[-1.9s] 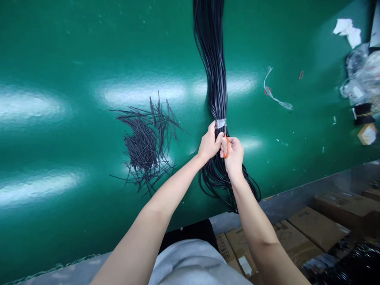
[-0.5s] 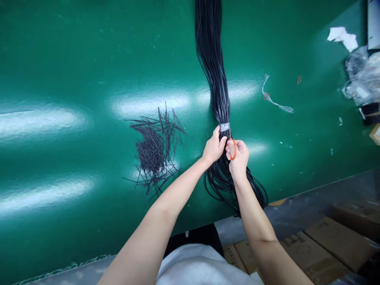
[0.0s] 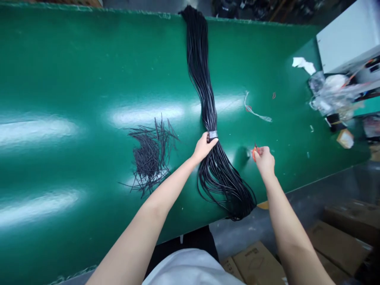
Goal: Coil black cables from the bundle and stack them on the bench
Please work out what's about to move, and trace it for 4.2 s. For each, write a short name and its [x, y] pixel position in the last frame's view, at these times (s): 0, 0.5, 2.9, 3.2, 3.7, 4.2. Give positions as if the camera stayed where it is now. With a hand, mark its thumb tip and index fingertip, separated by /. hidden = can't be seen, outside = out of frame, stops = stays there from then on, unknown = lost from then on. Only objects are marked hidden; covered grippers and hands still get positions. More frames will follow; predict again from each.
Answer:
small white blade: hidden hidden [307, 127] [283, 138] [232, 145] [219, 146]
bundle of black cables: [210, 123] [202, 119] [192, 123] [199, 121] [208, 123] [212, 125]
left hand: [216, 140]/[212, 134] [204, 137]/[205, 135] [185, 138]/[183, 136] [193, 138]/[191, 135] [211, 143]/[208, 134] [216, 143]/[212, 133]
right hand: [251, 150]/[257, 150] [210, 147]/[214, 139] [307, 130]/[308, 125] [282, 141]/[284, 135] [233, 150]/[231, 143] [222, 151]/[219, 145]

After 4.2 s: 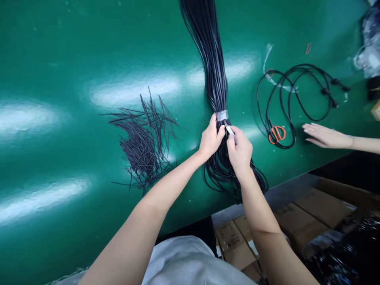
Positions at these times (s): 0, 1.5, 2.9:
small white blade: [229, 129] [225, 125] [312, 127]
clear plastic wrap band: [222, 116] [222, 116] [222, 142]
left hand: [224, 125]/[218, 112] [223, 126]/[216, 113] [220, 143]/[220, 141]
right hand: [232, 135]/[228, 127] [227, 131]/[225, 121] [276, 140]/[269, 129]

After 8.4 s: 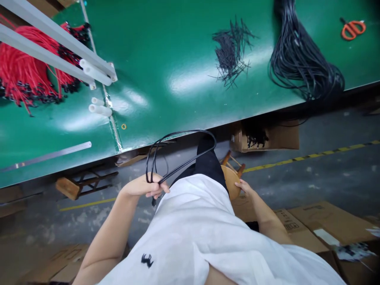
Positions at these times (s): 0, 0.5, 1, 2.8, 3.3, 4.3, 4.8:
black cable with plugs: [175, 133] [182, 114] outside [221, 85] [236, 96] [285, 130] [311, 121]
black cable with plugs: [178, 135] [185, 116] outside [223, 89] [237, 100] [288, 130] [315, 121]
round wooden stool: [230, 180] hidden hidden [250, 196] [329, 191] hidden hidden
left hand: [158, 187]/[168, 193] [170, 155]/[178, 165] [179, 25]/[198, 35] [211, 105]/[216, 111] [235, 123]/[235, 126] [298, 144]/[295, 145] [330, 139]/[321, 139]

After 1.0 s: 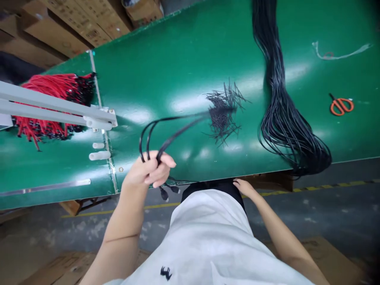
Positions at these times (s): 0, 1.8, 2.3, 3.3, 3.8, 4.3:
black cable with plugs: [172, 119] [205, 171] [220, 176] [265, 210] [287, 213] [282, 201]
black cable with plugs: [177, 121] [209, 177] [221, 179] [265, 207] [298, 215] [324, 225]
round wooden stool: hidden [234, 247] [305, 251] hidden hidden hidden
left hand: [158, 165]/[176, 167] [194, 191]/[200, 190] [217, 204]/[218, 201] [276, 229]/[275, 222] [303, 237]/[298, 226] [324, 244]/[316, 223]

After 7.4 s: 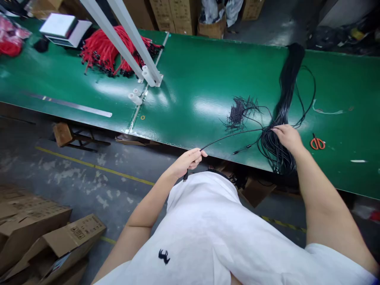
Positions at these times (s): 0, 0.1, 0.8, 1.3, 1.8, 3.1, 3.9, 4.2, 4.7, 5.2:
black cable with plugs: [229, 135] [231, 134] [250, 137] [265, 146] [272, 151] [220, 132] [205, 166] [207, 167] [206, 168] [216, 165]
black cable with plugs: [309, 107] [311, 107] [320, 136] stops
left hand: [204, 152]/[206, 157] [206, 150]/[207, 155] [186, 158]/[186, 168] [195, 156]/[192, 164] [205, 156]/[199, 164] [200, 149]/[204, 156] [206, 173]/[210, 178] [204, 169]/[209, 175] [196, 170]/[199, 177] [196, 160]/[201, 166]

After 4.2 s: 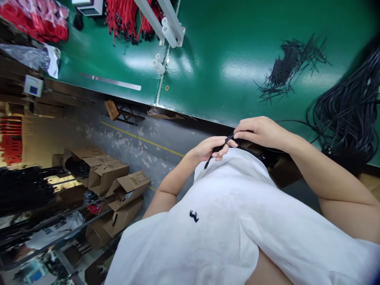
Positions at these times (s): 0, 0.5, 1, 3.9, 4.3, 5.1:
black cable with plugs: [230, 137] [229, 139] [241, 137] [279, 108] [268, 88] [231, 109]
left hand: [226, 139]/[232, 146] [218, 140]/[220, 148] [219, 130]/[224, 136] [289, 105]/[310, 116] [220, 96]/[244, 100] [215, 104]/[230, 103]
right hand: [235, 134]/[235, 138] [239, 138]/[237, 140] [262, 147]/[257, 145] [281, 125]/[270, 115] [312, 129]/[305, 118] [270, 146]/[262, 146]

